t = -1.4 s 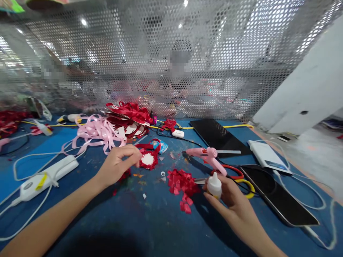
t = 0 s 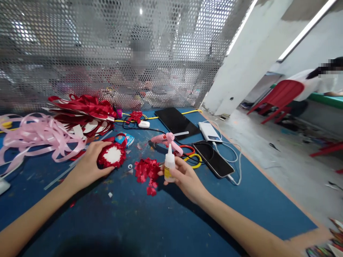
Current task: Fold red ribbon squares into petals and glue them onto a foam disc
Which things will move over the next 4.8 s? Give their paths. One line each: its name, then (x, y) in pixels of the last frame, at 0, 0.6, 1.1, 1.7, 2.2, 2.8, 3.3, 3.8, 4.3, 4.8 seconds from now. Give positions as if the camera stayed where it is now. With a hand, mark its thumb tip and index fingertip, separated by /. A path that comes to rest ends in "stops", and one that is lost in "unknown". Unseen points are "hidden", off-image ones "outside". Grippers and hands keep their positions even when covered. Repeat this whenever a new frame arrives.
white foam disc with red petals: (113, 156) (135, 198) (128, 191) (120, 170) (81, 136) (85, 113) (101, 110) (54, 177) (53, 169) (100, 187)
glue bottle with yellow label: (169, 166) (167, 163) (169, 164) (171, 176) (120, 139) (121, 116) (137, 112) (100, 162) (109, 169) (151, 170)
left hand: (115, 164)/(112, 144) (127, 221)/(130, 170) (120, 212)/(122, 165) (120, 187)/(111, 151) (56, 137)/(101, 137) (73, 151)/(63, 170) (85, 168)/(95, 160) (32, 201)/(78, 148) (14, 162)/(78, 152) (82, 167)/(113, 177)
right hand: (168, 167)/(166, 162) (167, 171)/(162, 161) (173, 165)/(167, 167) (163, 181)/(155, 181) (99, 141)/(90, 137) (105, 110)/(95, 113) (130, 93)/(107, 110) (89, 160)/(69, 171) (90, 177)/(90, 174) (148, 178)/(153, 173)

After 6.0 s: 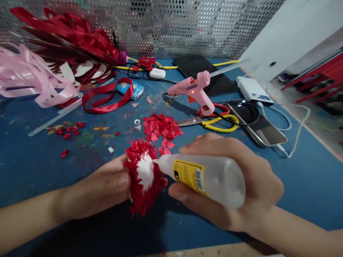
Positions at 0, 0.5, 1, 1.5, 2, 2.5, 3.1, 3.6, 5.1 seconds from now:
glue bottle with yellow label: (201, 176) (198, 177) (197, 173) (198, 180) (200, 183) (205, 188) (209, 192) (212, 179) (198, 167)
left hand: (129, 174)/(158, 151) (130, 177)/(160, 156) (134, 170)/(164, 157) (131, 169)/(161, 156) (130, 169)/(161, 155) (129, 170)/(160, 159) (131, 172)/(162, 157) (131, 171)/(161, 158) (130, 153)/(162, 162)
right hand: (163, 184)/(189, 168) (163, 182)/(185, 174) (167, 181)/(188, 173) (169, 179)/(187, 175) (166, 184)/(192, 185) (173, 187)/(197, 188) (173, 189)/(196, 190) (172, 179)/(206, 182) (169, 176)/(185, 152)

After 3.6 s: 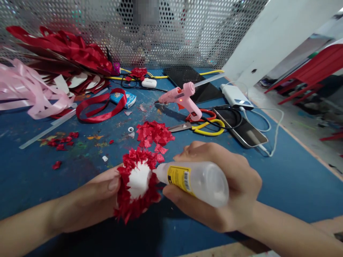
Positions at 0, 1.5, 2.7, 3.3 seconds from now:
white foam disc with red petals: (139, 182) (133, 178) (134, 181) (134, 183)
glue bottle with yellow label: (192, 180) (180, 170) (179, 186) (182, 189)
left hand: (122, 178)/(150, 164) (122, 160)/(151, 167) (121, 164)/(152, 172) (121, 164)/(156, 180)
right hand: (158, 182)/(187, 183) (156, 180)/(168, 157) (157, 192)/(176, 185) (158, 192)/(177, 189)

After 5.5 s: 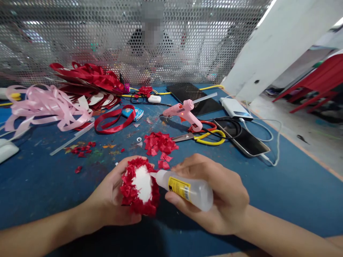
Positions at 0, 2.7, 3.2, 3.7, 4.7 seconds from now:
white foam disc with red petals: (141, 185) (142, 194) (143, 196) (141, 189) hidden
glue bottle with yellow label: (184, 188) (194, 204) (203, 193) (200, 184) (196, 144)
left hand: (139, 195)/(142, 158) (139, 221)/(148, 166) (127, 185)/(167, 206) (133, 163)/(159, 199) unknown
right hand: (166, 192)/(180, 186) (181, 219)/(195, 205) (186, 200)/(200, 191) (188, 194)/(195, 177) (199, 131)/(198, 143)

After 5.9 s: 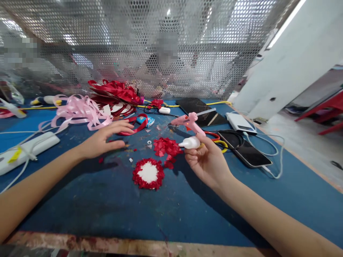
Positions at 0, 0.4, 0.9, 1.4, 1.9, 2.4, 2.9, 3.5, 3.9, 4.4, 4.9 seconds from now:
glue bottle with yellow label: (192, 143) (199, 142) (209, 148) (205, 146) (208, 148) (201, 151) (203, 149) (208, 151) (210, 153) stops
small red ribbon piece: hidden hidden hidden (163, 154) (177, 152) (178, 155) stops
left hand: (127, 146)/(134, 136) (122, 134)/(123, 131) (130, 129)/(131, 127) (163, 153)/(160, 154) (178, 154)/(174, 149) (179, 153)/(178, 152) (179, 154)/(178, 154) (180, 155)/(178, 154) (179, 159)/(180, 153) (181, 164)/(180, 156) (182, 159)/(179, 156)
right hand: (195, 133)/(195, 137) (205, 133)/(203, 137) (214, 139)/(214, 143) (207, 138)/(208, 140) (213, 139)/(210, 143) (204, 141)/(203, 145) (204, 139)/(206, 143) (201, 147)/(211, 147) (202, 148)/(212, 147) (204, 147)/(215, 146) (204, 149)/(216, 148)

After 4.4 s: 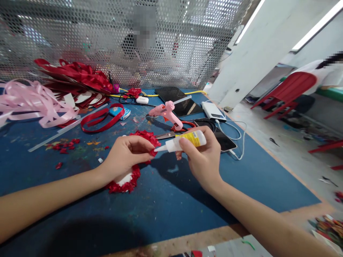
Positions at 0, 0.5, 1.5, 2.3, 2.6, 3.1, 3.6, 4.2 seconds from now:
glue bottle with yellow label: (185, 141) (186, 143) (191, 137) (190, 131) (189, 132) (189, 130) (170, 138) (164, 160)
small red ribbon piece: (154, 152) (155, 150) (145, 139) (125, 127) (119, 123) (121, 128) stops
left hand: (156, 157)/(154, 149) (156, 152)/(153, 149) (144, 140)/(132, 132) (124, 127)/(128, 125) (115, 122)/(119, 122) (96, 121)/(105, 121) (102, 158)/(103, 161) (121, 162)/(121, 160)
right hand: (178, 137)/(189, 135) (178, 139)/(190, 137) (185, 130)/(195, 132) (186, 123)/(192, 128) (185, 122)/(191, 127) (184, 122)/(189, 127) (169, 135)/(171, 132) (156, 165)/(164, 153)

